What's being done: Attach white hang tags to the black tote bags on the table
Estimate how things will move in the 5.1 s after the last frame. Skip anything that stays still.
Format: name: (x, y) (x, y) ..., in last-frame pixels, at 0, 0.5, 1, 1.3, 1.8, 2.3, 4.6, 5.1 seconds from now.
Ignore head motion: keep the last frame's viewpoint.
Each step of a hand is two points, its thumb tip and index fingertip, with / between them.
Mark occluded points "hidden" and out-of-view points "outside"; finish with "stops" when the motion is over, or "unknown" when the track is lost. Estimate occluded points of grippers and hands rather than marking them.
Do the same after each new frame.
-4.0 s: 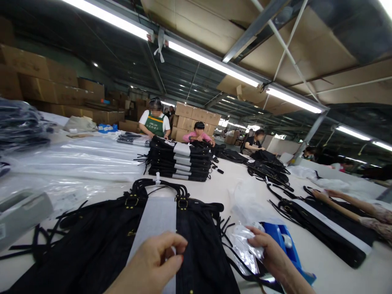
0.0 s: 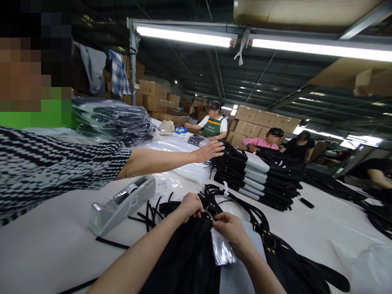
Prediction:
white hang tag in clear sleeve: (222, 247) (215, 231) (213, 232) (212, 231) (211, 231) (209, 232) (201, 215) (200, 216)
left hand: (202, 210)/(202, 208) (198, 206)/(198, 205) (198, 207)/(199, 205) (200, 204)/(200, 203) stops
right hand: (213, 223)/(214, 220) (215, 225)/(216, 221) (214, 228)/(216, 224) (213, 227)/(215, 225) (211, 227)/(215, 226) (211, 226)/(214, 226) (202, 228)/(206, 223) unknown

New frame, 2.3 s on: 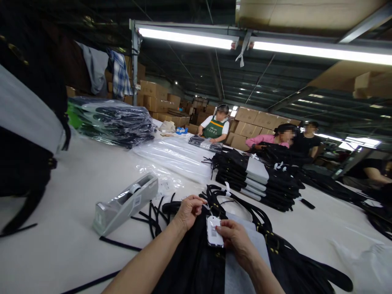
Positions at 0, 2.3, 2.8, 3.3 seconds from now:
white hang tag in clear sleeve: (214, 232) (206, 215) stops
right hand: (216, 226)/(218, 226) (207, 228)/(211, 223) unknown

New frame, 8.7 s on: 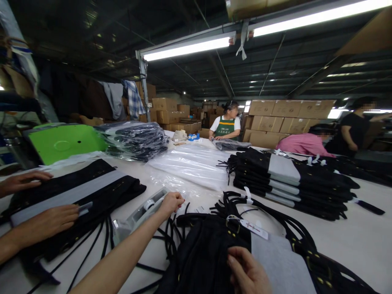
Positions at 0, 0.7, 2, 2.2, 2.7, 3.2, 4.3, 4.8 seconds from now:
grey tape dispenser: (140, 216) (140, 216) (159, 209) (158, 210) (140, 223) (139, 223) (138, 219) (138, 219)
left hand: (184, 199)/(182, 202) (183, 204)/(185, 207) (169, 201)/(172, 181) (165, 202)/(168, 182) (164, 204)/(164, 192) (161, 203)/(162, 190) (222, 227)/(228, 233) (224, 227)/(230, 224)
right hand: (222, 247)/(221, 249) (178, 217)/(176, 207) (174, 205)/(176, 209) (175, 205)/(176, 210) (183, 206)/(184, 211) (195, 188)/(198, 196) (294, 256)/(295, 269) (241, 228)/(233, 229)

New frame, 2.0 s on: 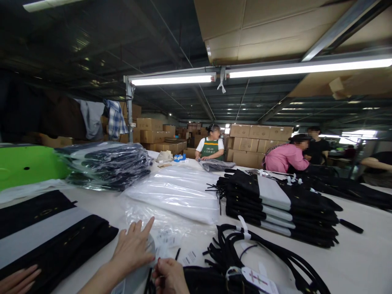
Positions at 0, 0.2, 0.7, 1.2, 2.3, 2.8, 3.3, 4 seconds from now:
grey tape dispenser: (132, 274) (129, 275) outside outside outside stops
left hand: (147, 255)/(153, 221) (142, 258)/(148, 222) (140, 260)/(141, 238) (135, 260)/(138, 237) outside (225, 290)/(231, 282) (220, 289)/(225, 289) (212, 284)/(216, 288)
right hand: (155, 259)/(157, 266) (156, 260)/(157, 267) (167, 259)/(168, 267) (185, 235)/(188, 247) outside (246, 289)/(236, 291) (234, 279)/(226, 280) outside

